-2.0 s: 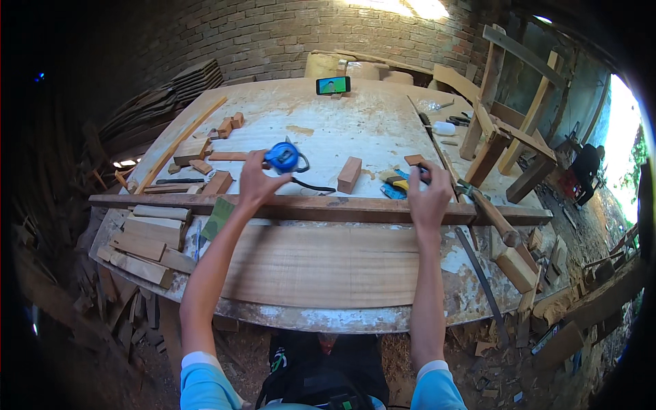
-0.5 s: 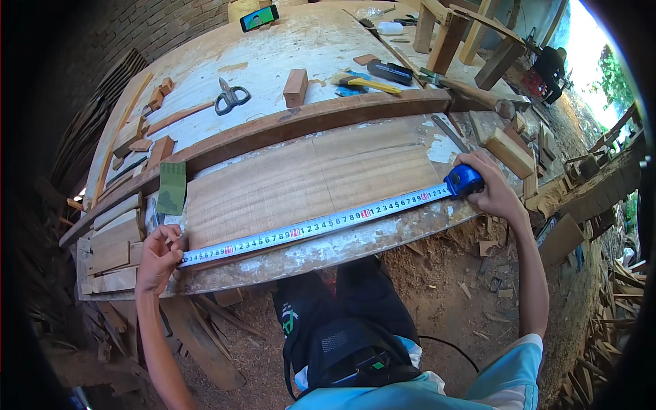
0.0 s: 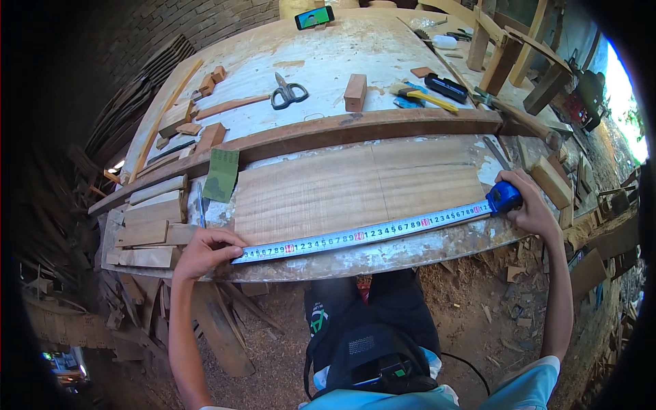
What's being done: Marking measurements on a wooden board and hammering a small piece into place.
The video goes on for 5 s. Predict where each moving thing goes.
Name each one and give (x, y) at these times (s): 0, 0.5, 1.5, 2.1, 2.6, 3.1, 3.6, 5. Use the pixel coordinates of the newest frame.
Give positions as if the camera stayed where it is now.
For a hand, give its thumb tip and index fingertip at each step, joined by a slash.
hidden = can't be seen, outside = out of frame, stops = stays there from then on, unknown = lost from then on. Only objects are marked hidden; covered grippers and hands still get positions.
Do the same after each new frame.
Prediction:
right hand: (516, 212)/(501, 181) (514, 213)/(505, 183) (500, 221)/(497, 193) stops

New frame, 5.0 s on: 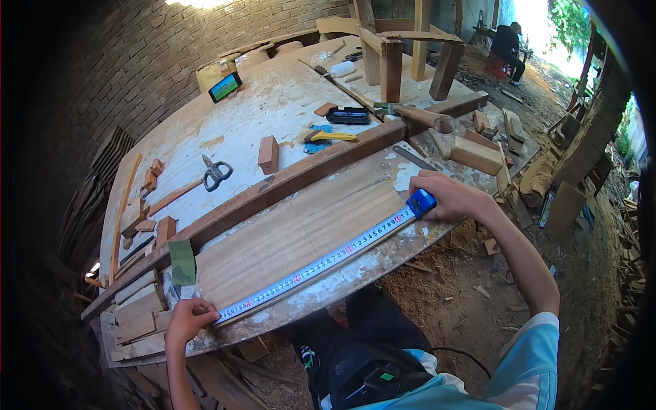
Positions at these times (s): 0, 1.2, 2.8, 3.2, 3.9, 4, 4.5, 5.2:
blue tape measure: (421, 203) (370, 158) (381, 154) stops
left hand: (216, 318)/(213, 315) (203, 255)/(200, 257) (201, 259)/(198, 260) stops
right hand: (426, 216)/(416, 196) (375, 175)/(366, 145) (389, 168)/(376, 142) stops

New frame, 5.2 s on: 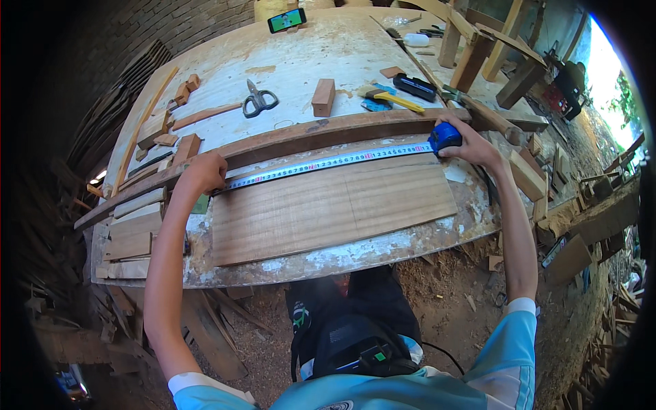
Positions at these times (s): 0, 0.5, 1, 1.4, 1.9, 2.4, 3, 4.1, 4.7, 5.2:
blue tape measure: (444, 138) (445, 138) (437, 137) (436, 138) (446, 139) (446, 139) (441, 133) (309, 184) (368, 319) (375, 324)
left hand: (219, 187)/(219, 183) (217, 185)/(218, 183) (220, 186)/(219, 183) (220, 187)/(217, 182) (219, 188)/(217, 183) (221, 188)/(218, 183) (223, 186)/(223, 180) (301, 170)/(301, 163) (226, 138)/(233, 123) unknown

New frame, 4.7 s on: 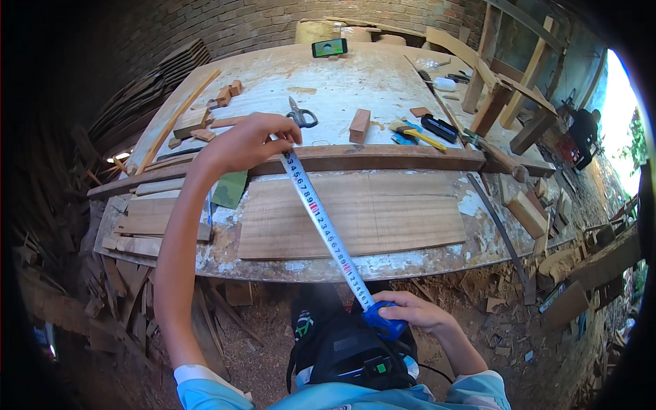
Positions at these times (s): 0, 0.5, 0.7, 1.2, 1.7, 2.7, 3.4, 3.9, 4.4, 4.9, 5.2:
blue tape measure: (384, 320) (382, 334) (386, 333) (342, 320) (338, 322) (377, 338) (376, 339) (375, 287) (373, 277) (366, 259) (368, 259)
left hand: (285, 140)/(293, 128) (291, 44)/outside (361, 10)/outside (506, 47)/outside (285, 13)/outside (335, 113)/(290, 63) (358, 182)/(356, 174) stops
right hand: (379, 313)/(365, 306) (382, 324)/(365, 317) (387, 322)/(369, 315) (353, 310)/(339, 314) (348, 316)/(334, 316) (378, 316)/(361, 319) (376, 318)/(365, 316) (382, 271)/(362, 288) (364, 289)/(387, 288) (356, 294)/(385, 289) (358, 281)/(383, 283)

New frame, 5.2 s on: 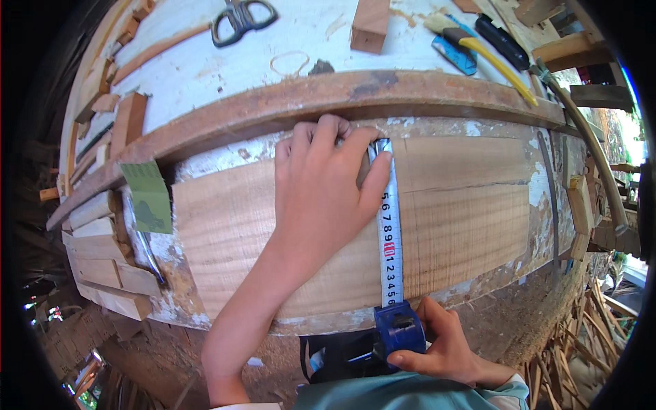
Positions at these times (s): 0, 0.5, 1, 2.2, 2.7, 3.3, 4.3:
blue tape measure: (400, 330) (445, 317) (508, 227) (279, 40) stops
thin wooden strip: (96, 271) (96, 271) (96, 271) (96, 271) (96, 273) (98, 263) (227, 327)
left hand: (381, 160)/(367, 136) (366, 132)/(357, 132) (339, 96)/(339, 118) (304, 100)/(314, 116) (140, 249)/(111, 240) (120, 276)/(109, 245) (388, 310)/(447, 208)
right hand: (385, 359)/(413, 329) (482, 312)/(442, 299) (510, 234)/(516, 227) (330, 133)/(314, 87) (315, 135)/(291, 89) (312, 136)/(289, 91) (328, 114)/(318, 71)

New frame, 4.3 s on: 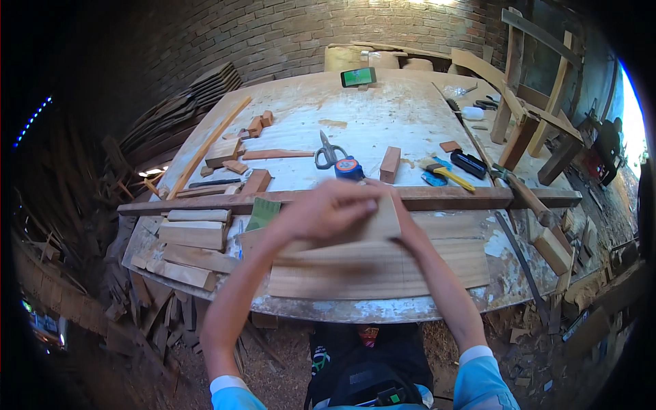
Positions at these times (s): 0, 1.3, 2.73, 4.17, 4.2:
thin wooden strip: (318, 232) (353, 256) stops
claw hammer with wooden handle: (524, 195) (524, 195) (524, 195) (496, 265) (495, 266)
left hand: (370, 206)/(383, 190) (246, 173)/(244, 174) (383, 255)/(387, 254) (377, 234)/(384, 241) (382, 239)/(388, 245)
right hand: (367, 204)/(365, 184) (376, 215)/(378, 195) (377, 212)/(376, 192) (503, 239)/(491, 232) (497, 246)/(486, 238)

